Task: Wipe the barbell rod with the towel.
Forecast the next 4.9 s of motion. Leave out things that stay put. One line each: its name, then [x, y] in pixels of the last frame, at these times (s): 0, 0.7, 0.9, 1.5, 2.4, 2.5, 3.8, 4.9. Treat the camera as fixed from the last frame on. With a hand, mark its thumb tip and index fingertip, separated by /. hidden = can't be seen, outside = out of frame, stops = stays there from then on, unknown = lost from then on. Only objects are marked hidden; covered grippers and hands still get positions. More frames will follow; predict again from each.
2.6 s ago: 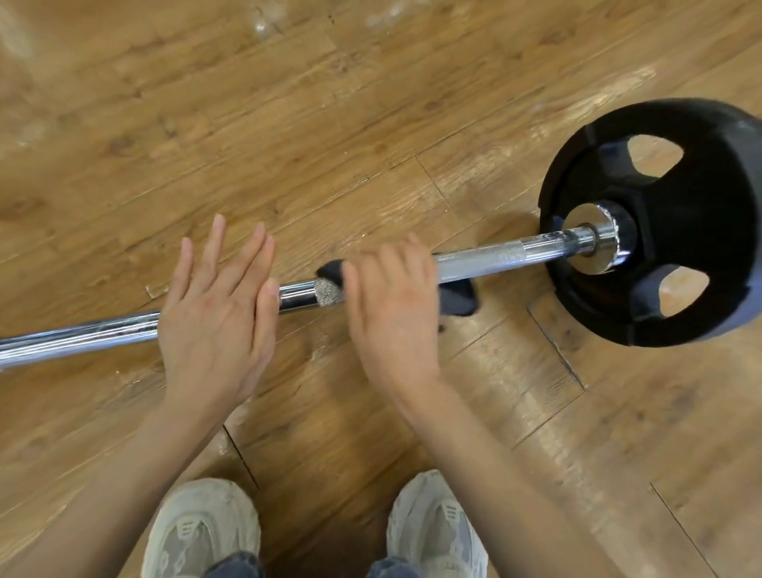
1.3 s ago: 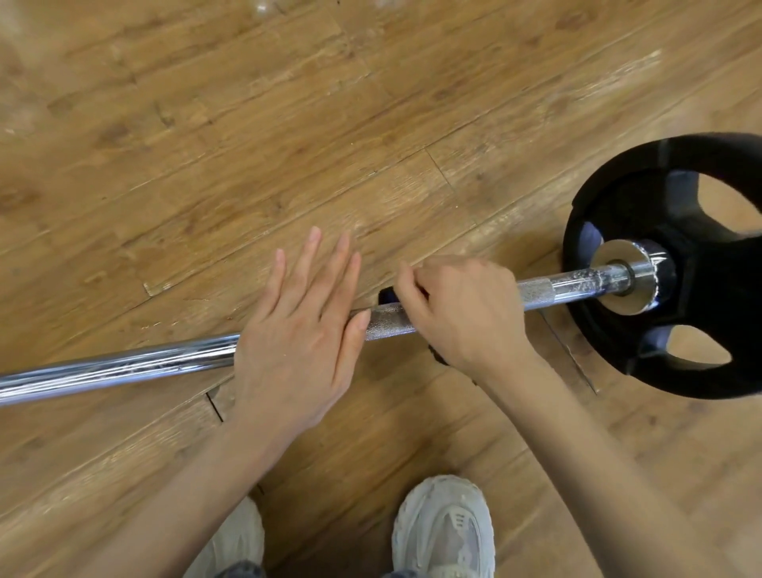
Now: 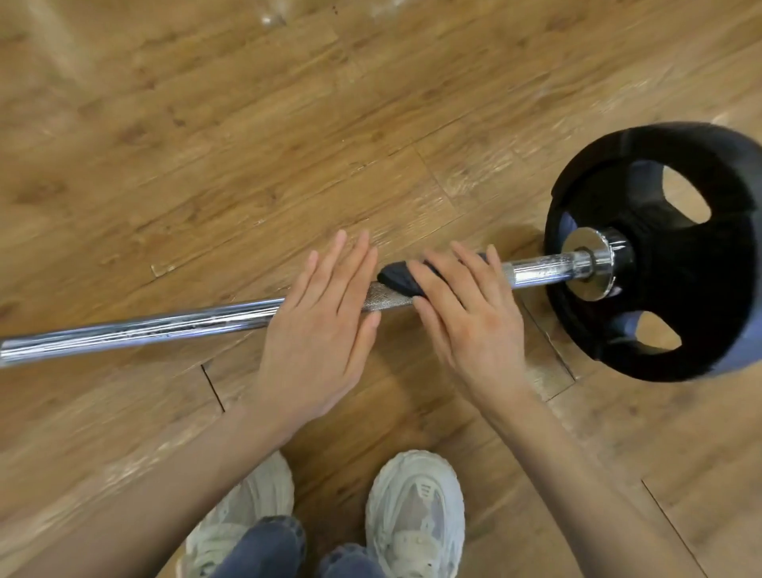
dark grey and blue towel: [429, 274] [447, 281] [445, 261] [482, 268] [505, 288] [502, 260] [541, 267] [541, 334]
short chrome barbell with black plates: [387, 294] [405, 285] [405, 284] [435, 279] [444, 277] [428, 279] [437, 284] [463, 359]
left hand: [374, 302]/[365, 242] [376, 296]/[363, 236] [377, 293]/[361, 233] [404, 307]/[398, 243] [410, 311]/[396, 244] [410, 313]/[396, 246] [412, 316]/[396, 255] [433, 367]/[411, 296]
right hand: [423, 282]/[423, 255] [460, 221]/[469, 264] [453, 272]/[458, 252] [502, 264]/[509, 239] [535, 237]/[527, 237] [479, 254]/[477, 258] [476, 277]/[492, 246] [529, 312]/[536, 325]

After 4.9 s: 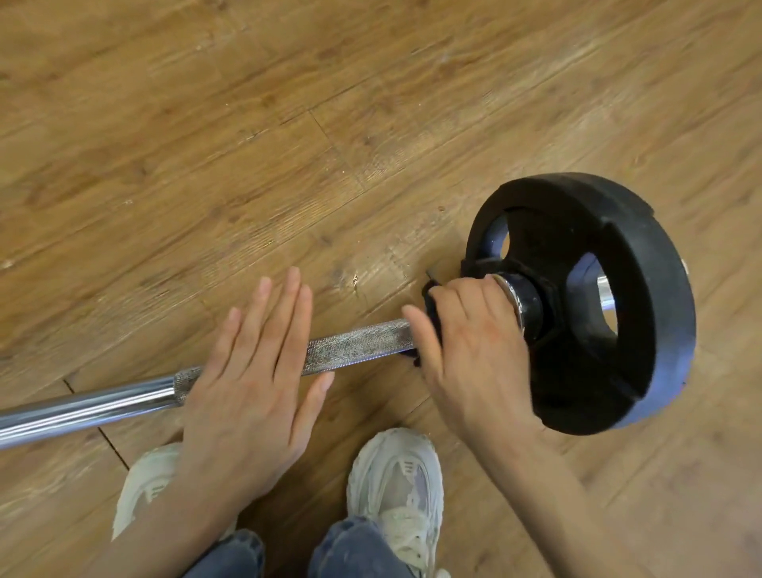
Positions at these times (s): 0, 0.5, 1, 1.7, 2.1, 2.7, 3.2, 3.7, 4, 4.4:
dark grey and blue towel: [436, 312] [395, 290] [411, 201] [346, 123] [350, 127] [382, 191] [374, 184] [356, 148] [382, 163] [390, 172]
short chrome barbell with black plates: [357, 346] [343, 315] [338, 242] [296, 158] [300, 143] [316, 183] [320, 196] [313, 185] [206, 220] [206, 220]
left hand: [326, 357]/[297, 282] [313, 322]/[286, 257] [296, 234]/[284, 211] [269, 108]/[250, 156] [254, 107]/[255, 145] [268, 158]/[268, 169] [274, 174]/[271, 176] [271, 163]/[261, 143] [301, 163]/[278, 114] [370, 138]/[360, 155]
right hand: [418, 292]/[436, 303] [410, 307]/[409, 265] [389, 231]/[420, 191] [332, 172]/[364, 123] [353, 34]/[363, 101] [362, 94]/[378, 140] [370, 123]/[378, 170] [365, 151]/[364, 130] [434, 166]/[433, 137] [444, 174]/[432, 178]

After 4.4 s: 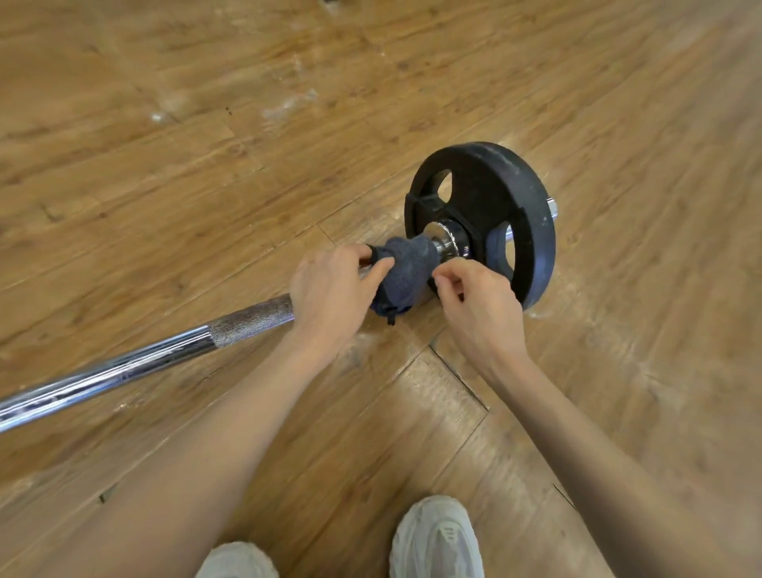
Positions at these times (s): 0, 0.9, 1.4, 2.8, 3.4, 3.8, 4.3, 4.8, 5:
dark grey and blue towel: [401, 272] [314, 283] [465, 271] [602, 207] [514, 207] [513, 205] [512, 215] [531, 206] [518, 210]
short chrome barbell with black plates: [268, 315] [268, 315] [268, 315] [268, 315] [340, 283] [344, 285] [344, 287] [354, 288] [351, 285]
left hand: [386, 251]/[374, 261] [299, 210]/[290, 210] [390, 245]/[349, 236] [572, 189]/[567, 152] [547, 197]/[517, 148] [544, 180]/[513, 135] [540, 182]/[507, 142] [542, 182]/[510, 141] [536, 179]/[504, 141]
right hand: [443, 271]/[433, 274] [376, 275]/[377, 276] [479, 255]/[485, 273] [600, 204]/[598, 184] [507, 249]/[492, 211] [513, 237]/[502, 218] [516, 214]/[499, 196] [518, 206]/[501, 190] [510, 206]/[495, 191]

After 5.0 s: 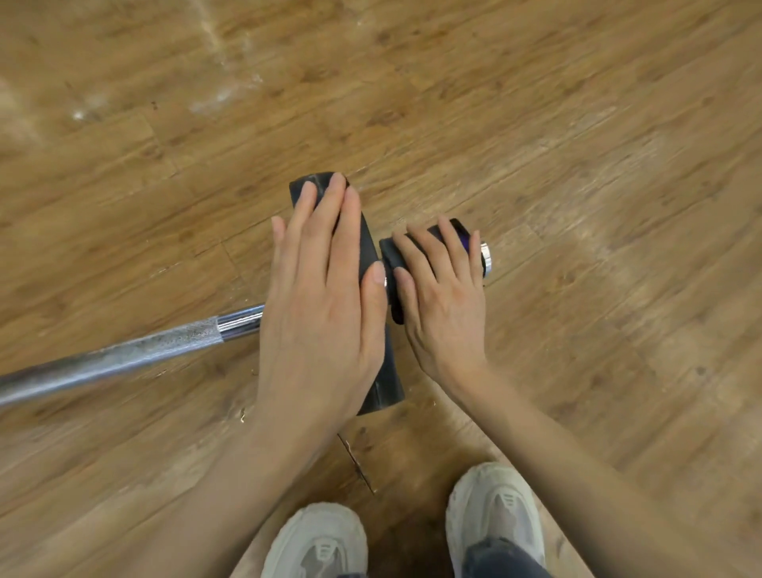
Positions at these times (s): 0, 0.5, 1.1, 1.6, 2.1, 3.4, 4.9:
dark grey and blue towel: [426, 260] [406, 262] [403, 218] [385, 202] [413, 167] [390, 155] [403, 155]
short chrome barbell with black plates: [232, 324] [226, 326] [170, 304] [172, 280] [160, 261] [224, 224] [202, 237]
left hand: [364, 250]/[338, 184] [366, 247]/[343, 184] [317, 136]/[300, 98] [308, 108]/[296, 84] [290, 76]/[282, 55] [281, 43]/[289, 69] [307, 106]/[275, 59]
right hand: [404, 257]/[405, 228] [392, 270]/[382, 238] [380, 227]/[372, 191] [363, 221]/[354, 185] [394, 155]/[387, 137] [370, 154]/[363, 120] [373, 149]/[370, 129]

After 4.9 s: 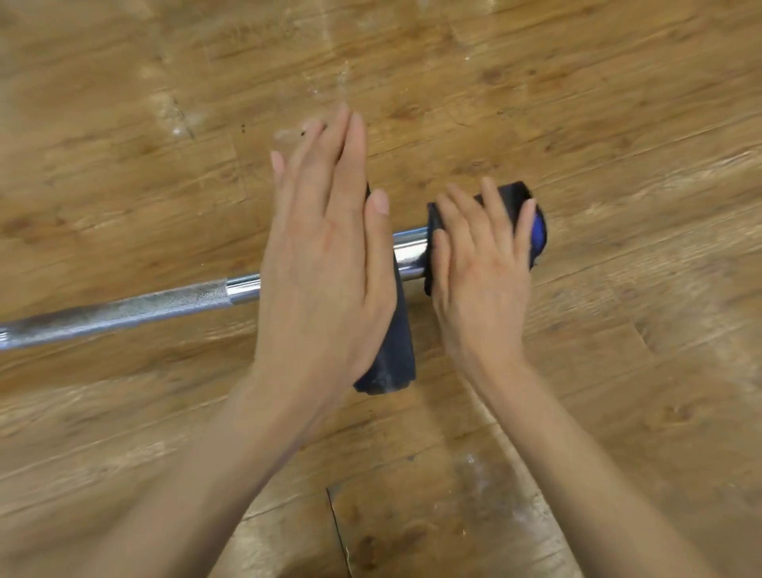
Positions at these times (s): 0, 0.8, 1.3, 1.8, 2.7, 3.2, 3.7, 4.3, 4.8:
dark grey and blue towel: [482, 232] [479, 339] [490, 397] [552, 465] outside [516, 569] [521, 538] [564, 485] [535, 430]
short chrome barbell with black plates: [236, 290] [245, 351] [249, 385] [247, 424] [245, 496] [236, 488] [204, 464] [288, 421] [279, 387]
left hand: [363, 186]/[340, 120] [363, 322]/[333, 207] [416, 429]/[392, 308] outside/[387, 434] outside/[431, 507] outside/[421, 468] [423, 507]/[410, 371] [386, 337]/[377, 256] [357, 247]/[340, 172]
right hand: [446, 222]/[448, 194] [436, 340]/[434, 294] [461, 412]/[455, 350] [547, 451]/[537, 394] outside/[475, 509] [453, 558]/[451, 535] [471, 493]/[484, 500] [529, 512]/[530, 442] [490, 444]/[512, 385]

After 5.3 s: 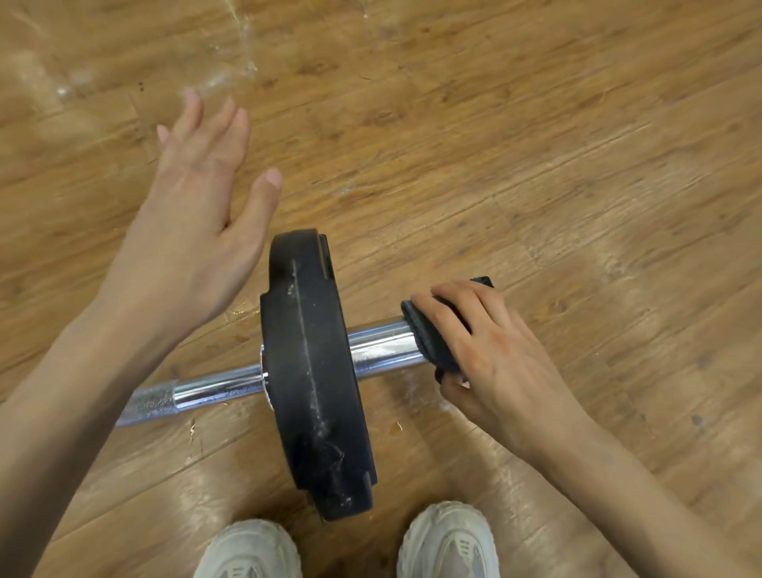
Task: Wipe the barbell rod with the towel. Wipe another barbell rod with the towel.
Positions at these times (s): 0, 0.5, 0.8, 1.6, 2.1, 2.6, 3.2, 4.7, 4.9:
dark grey and blue towel: [443, 327] [479, 183] hidden hidden hidden hidden hidden hidden hidden
left hand: [270, 161]/[235, 97] [214, 214]/[184, 106] unknown
right hand: [450, 372]/[421, 298] [479, 247]/[432, 185] unknown

